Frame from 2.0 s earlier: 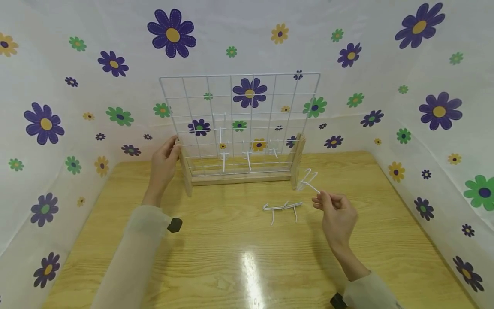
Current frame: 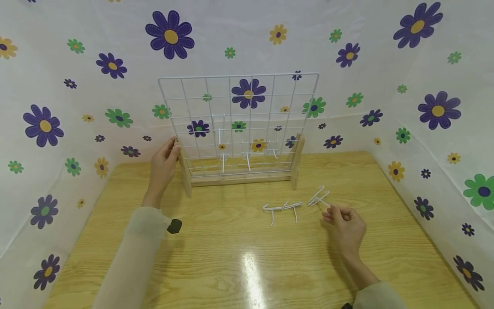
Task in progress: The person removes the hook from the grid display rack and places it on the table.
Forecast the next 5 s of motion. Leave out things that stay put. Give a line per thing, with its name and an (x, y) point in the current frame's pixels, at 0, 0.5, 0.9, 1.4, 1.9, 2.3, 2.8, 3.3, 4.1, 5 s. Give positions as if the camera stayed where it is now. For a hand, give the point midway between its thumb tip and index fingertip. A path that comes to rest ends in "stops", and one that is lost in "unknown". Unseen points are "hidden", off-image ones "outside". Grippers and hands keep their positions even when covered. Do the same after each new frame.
right hand: (331, 205) (330, 207) (327, 210) (322, 219) (322, 223) (322, 224) (318, 211) (304, 187) (257, 155) (223, 142)

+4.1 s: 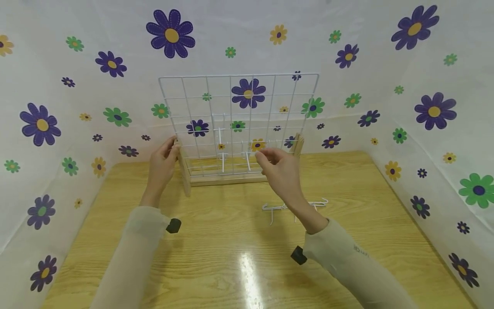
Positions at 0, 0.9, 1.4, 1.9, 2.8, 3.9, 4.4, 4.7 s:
long white wire hook: (220, 131) (220, 131) (220, 131) (220, 131) (221, 133) (226, 126) (252, 139) (274, 148)
right hand: (258, 154) (224, 142) (219, 142) (218, 141) (221, 144) (231, 140) (261, 155) (285, 164)

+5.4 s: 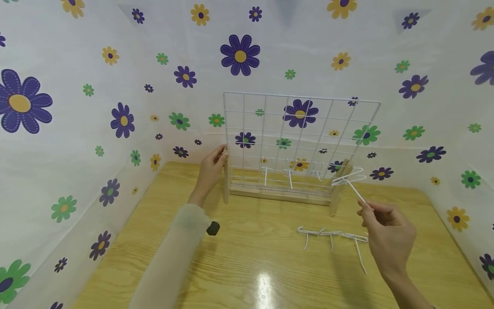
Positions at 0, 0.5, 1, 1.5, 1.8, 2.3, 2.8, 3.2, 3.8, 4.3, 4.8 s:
long white wire hook: (349, 182) (356, 193) (376, 218) (386, 232) (388, 236) (383, 242) (383, 244) stops
right hand: (363, 202) (368, 214) (384, 233) (393, 247) (396, 252) (393, 257) (392, 263) (392, 269) (392, 269) (390, 258) (376, 238)

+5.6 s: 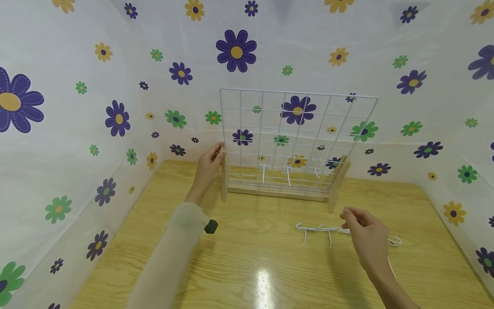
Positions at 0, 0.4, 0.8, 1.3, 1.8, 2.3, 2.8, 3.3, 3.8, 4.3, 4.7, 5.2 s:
short white wire hook: (316, 170) (316, 170) (316, 170) (316, 170) (315, 170) (315, 170) (315, 169) (315, 166) (317, 165) (315, 180) (310, 198) (303, 204)
right hand: (343, 208) (329, 192) (322, 180) (315, 176) (315, 176) (315, 175) (316, 174) (318, 171) (320, 171) (319, 187) (315, 205) (308, 213)

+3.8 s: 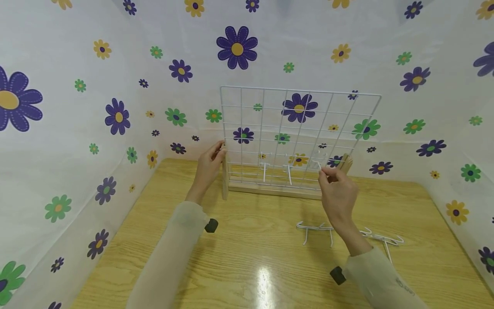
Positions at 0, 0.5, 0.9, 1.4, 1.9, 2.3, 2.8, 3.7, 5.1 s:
short white wire hook: (318, 164) (316, 179) (312, 197) (304, 203) (298, 209) (294, 213) (290, 220) (284, 225) (284, 225)
right hand: (321, 170) (320, 186) (316, 204) (310, 212) (304, 217) (303, 219) (299, 222) (291, 228) (284, 236)

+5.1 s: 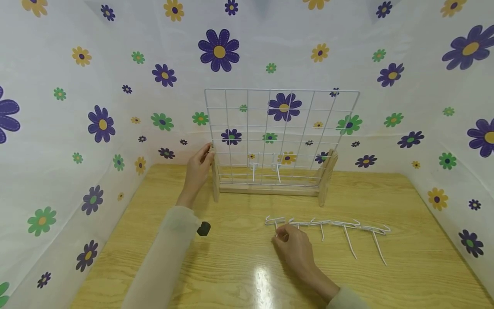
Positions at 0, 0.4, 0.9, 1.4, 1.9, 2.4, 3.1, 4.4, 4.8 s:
right hand: (276, 234) (275, 235) (276, 220) (272, 198) (258, 186) (250, 180) (250, 178) (255, 177) (259, 172)

